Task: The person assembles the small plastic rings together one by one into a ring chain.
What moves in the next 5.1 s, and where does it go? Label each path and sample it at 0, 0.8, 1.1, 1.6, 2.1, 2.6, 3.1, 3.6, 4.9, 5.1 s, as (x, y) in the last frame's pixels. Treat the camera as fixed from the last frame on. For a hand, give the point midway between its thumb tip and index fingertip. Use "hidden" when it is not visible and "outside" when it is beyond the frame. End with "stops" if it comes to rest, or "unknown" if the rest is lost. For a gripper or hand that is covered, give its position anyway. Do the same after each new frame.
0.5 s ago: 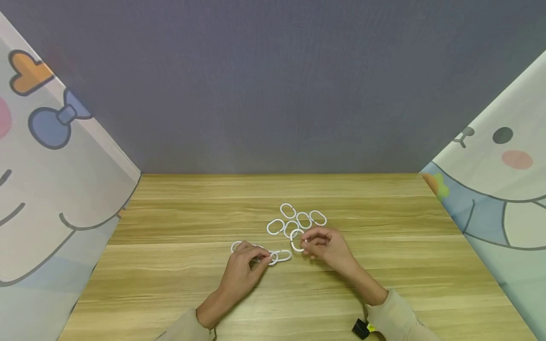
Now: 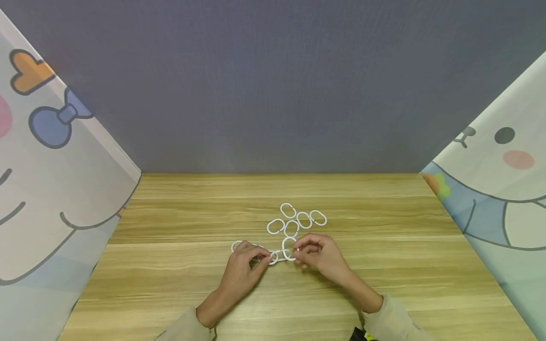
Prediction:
left hand: (270, 264) (270, 265) (271, 265) (270, 264) (268, 262) (261, 257) (265, 257) (274, 251) (281, 259) (281, 259)
right hand: (293, 257) (294, 256) (296, 247) (299, 248) (301, 247) (301, 251) (299, 255) (298, 256) stops

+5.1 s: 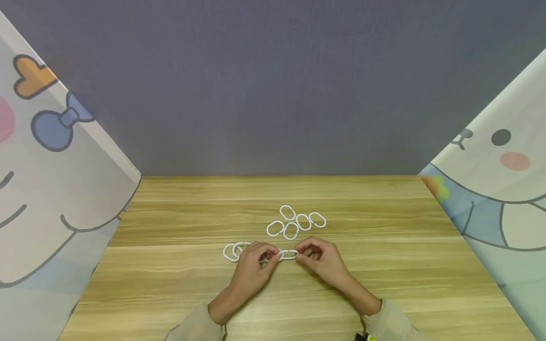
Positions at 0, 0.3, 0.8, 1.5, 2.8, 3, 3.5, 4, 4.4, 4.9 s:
white oval plastic ring: (317, 220) (317, 220) (317, 220) (318, 219) (323, 231) (324, 230) (322, 230) (313, 233) (304, 243) (298, 249)
right hand: (295, 259) (303, 248) (315, 236) (321, 233) (321, 235) (323, 234) (322, 232) (314, 237) (304, 248) (299, 255)

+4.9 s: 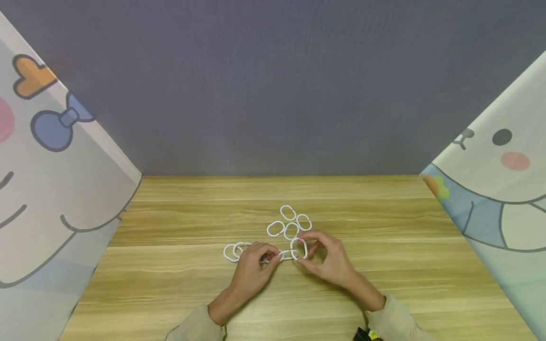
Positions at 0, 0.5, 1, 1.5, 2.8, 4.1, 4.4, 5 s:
white oval plastic ring: (299, 249) (297, 252) (302, 246) (301, 247) (303, 247) (297, 252) (295, 256) (291, 259)
right hand: (299, 256) (296, 258) (298, 256) (299, 256) (307, 244) (303, 255) (300, 259) (297, 262)

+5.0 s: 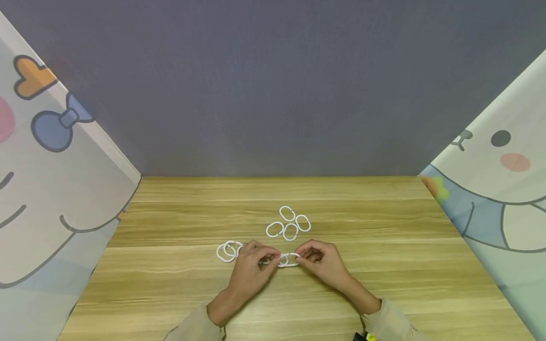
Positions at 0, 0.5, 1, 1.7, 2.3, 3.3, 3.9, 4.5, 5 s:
white oval plastic ring: (303, 223) (303, 223) (303, 223) (303, 223) (303, 223) (311, 227) (310, 232) (299, 246) (294, 250)
right hand: (297, 263) (296, 262) (304, 249) (305, 226) (301, 224) (309, 225) (311, 232) (302, 242) (296, 247)

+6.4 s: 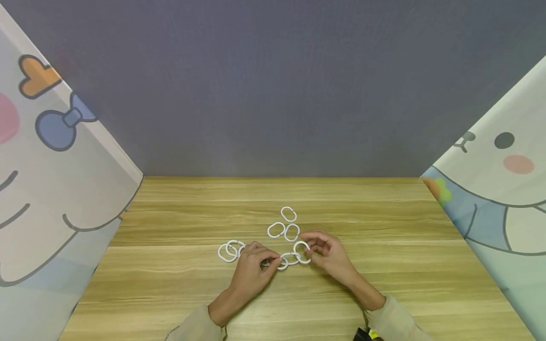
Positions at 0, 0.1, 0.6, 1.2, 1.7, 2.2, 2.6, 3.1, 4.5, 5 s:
left hand: (281, 266) (281, 267) (281, 266) (282, 267) (274, 262) (272, 261) (279, 259) (286, 267) stops
right hand: (302, 250) (303, 250) (301, 254) (311, 251) (314, 253) (312, 259) (308, 261) (306, 262) (298, 236) (291, 234)

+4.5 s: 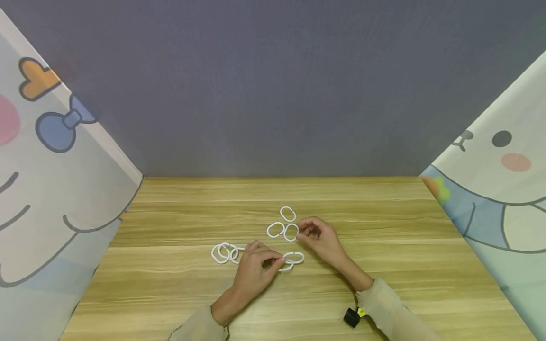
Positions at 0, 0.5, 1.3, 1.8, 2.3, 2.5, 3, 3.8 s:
white oval plastic ring: (291, 232) (292, 232) (292, 232) (296, 235) (299, 236) (300, 236) (301, 242) (291, 251)
right hand: (297, 236) (290, 234) (289, 237) (292, 239) (297, 239) (298, 239) (301, 244) (290, 255)

